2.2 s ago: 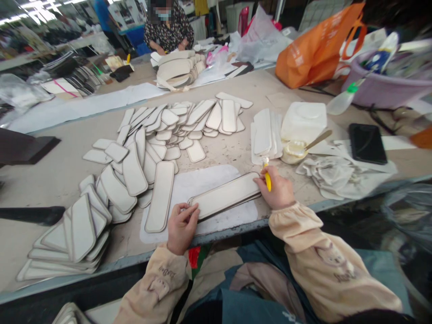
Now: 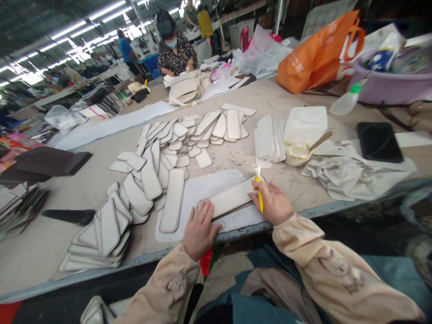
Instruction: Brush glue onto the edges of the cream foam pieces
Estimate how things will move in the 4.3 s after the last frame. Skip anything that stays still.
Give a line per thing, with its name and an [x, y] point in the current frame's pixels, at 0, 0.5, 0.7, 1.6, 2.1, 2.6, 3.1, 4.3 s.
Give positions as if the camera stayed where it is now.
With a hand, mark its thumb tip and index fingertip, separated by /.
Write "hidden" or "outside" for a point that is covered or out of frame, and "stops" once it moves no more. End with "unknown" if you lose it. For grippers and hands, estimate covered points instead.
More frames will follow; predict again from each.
yellow-handled glue brush: [259, 191] [222, 211] [241, 200] [272, 179] [276, 179] [311, 180] [325, 180] [317, 180]
cream foam piece with beige border: [229, 199] [232, 197] [229, 198] [236, 195] [247, 187] [251, 210] [281, 220] [282, 219]
left hand: [218, 224]/[214, 205] [218, 224]/[215, 205] [218, 224]/[215, 205] [225, 200]/[221, 188] [243, 189]/[240, 181] [252, 193]/[249, 194] [278, 193]/[273, 196] [277, 197]/[277, 200]
right hand: [253, 194]/[253, 186] [216, 219]/[216, 210] [233, 207]/[232, 196] [261, 186]/[266, 176] [267, 183]/[270, 174] [283, 179]/[301, 173] [296, 184]/[314, 175] [290, 183]/[307, 177]

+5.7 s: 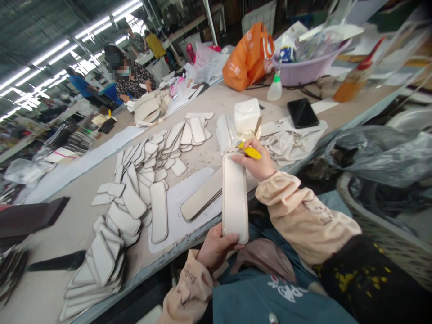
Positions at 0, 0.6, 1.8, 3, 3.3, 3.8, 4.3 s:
yellow-handled glue brush: [249, 150] [248, 151] [248, 159] [248, 144] [242, 152] [204, 191] [201, 194]
cream foam piece with beige border: [235, 198] [234, 201] [230, 194] [195, 131] stops
right hand: [234, 157]/[245, 149] [232, 158]/[243, 151] [229, 164]/[240, 157] [238, 145]/[240, 144] [240, 147]/[232, 153] [200, 187]/[201, 192] [197, 191]/[199, 196]

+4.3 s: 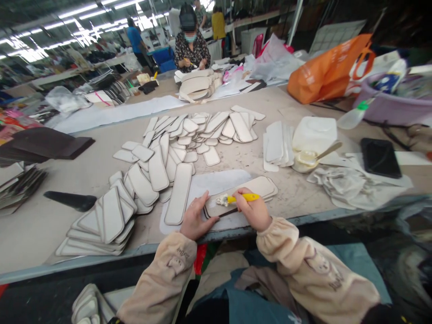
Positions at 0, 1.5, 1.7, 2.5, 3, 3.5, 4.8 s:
yellow-handled glue brush: [240, 198] [280, 192] [259, 208] [290, 190] [255, 213] [233, 224] [386, 177]
beige rounded backing piece: [240, 195] [237, 196] [239, 196] [239, 196] [241, 196] [242, 196] [284, 199]
left hand: [217, 218]/[208, 192] [218, 218]/[209, 193] [218, 219]/[209, 193] [218, 219]/[211, 194] [217, 219]/[209, 193] [217, 218]/[210, 193] [266, 162]/[263, 156]
right hand: [236, 194]/[235, 200] [274, 189]/[272, 193] [255, 202]/[254, 204] [285, 184]/[281, 189] [254, 206]/[251, 207] [230, 222]/[230, 222] [386, 167]/[365, 169]

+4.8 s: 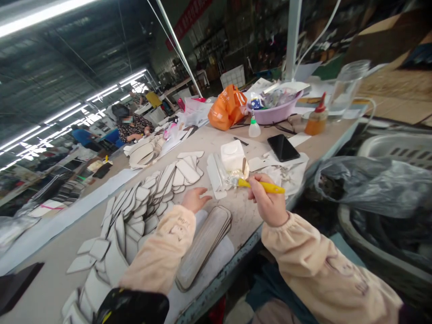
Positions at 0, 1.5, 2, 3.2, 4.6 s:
yellow-handled glue brush: [259, 185] [231, 198] [222, 209] stops
cream foam piece: hidden [195, 244] [194, 244] [201, 245] [203, 245]
left hand: [209, 198]/[207, 192] [174, 277]/[173, 277] [172, 280]/[171, 284] [181, 276]/[174, 276] [183, 277]/[177, 275]
right hand: [252, 180]/[248, 184] [219, 204]/[226, 198] [214, 214]/[218, 210] [219, 213]/[218, 208] [219, 213]/[221, 210]

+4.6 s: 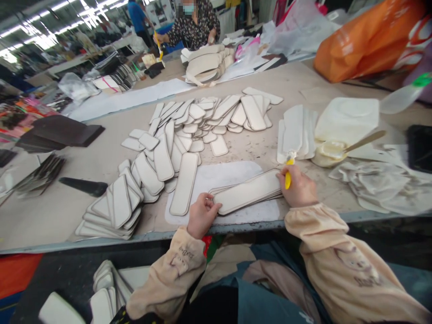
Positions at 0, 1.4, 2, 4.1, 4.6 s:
yellow-handled glue brush: [289, 173] [248, 193] [280, 173] [288, 172] [297, 173]
cream foam piece: [248, 192] [249, 192] [244, 193] [258, 186] [258, 187]
left hand: [220, 203]/[214, 199] [224, 207]/[224, 201] [222, 205]/[223, 202] [240, 195]/[241, 191] [243, 199]/[240, 187]
right hand: [280, 175]/[283, 173] [242, 207]/[244, 199] [270, 184]/[273, 175] [277, 186]/[281, 173] [284, 184]/[289, 173]

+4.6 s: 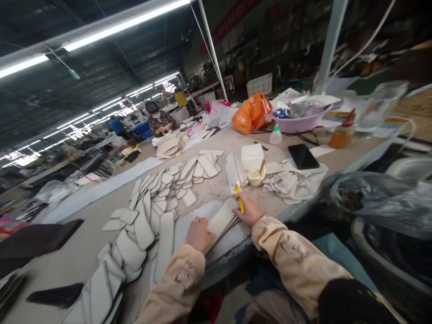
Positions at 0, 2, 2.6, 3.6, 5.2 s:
yellow-handled glue brush: [240, 199] [238, 195] [240, 193] [242, 193] [251, 185]
cream foam piece: [220, 221] [234, 229] [233, 224] [236, 237] [201, 166]
left hand: [213, 236]/[208, 226] [223, 209]/[226, 215] [223, 213]/[236, 216] [249, 279]/[255, 273] [197, 170]/[193, 169]
right hand: [236, 210]/[235, 201] [228, 204]/[236, 198] [230, 200]/[237, 197] [233, 199]/[240, 195] [244, 183]/[243, 184]

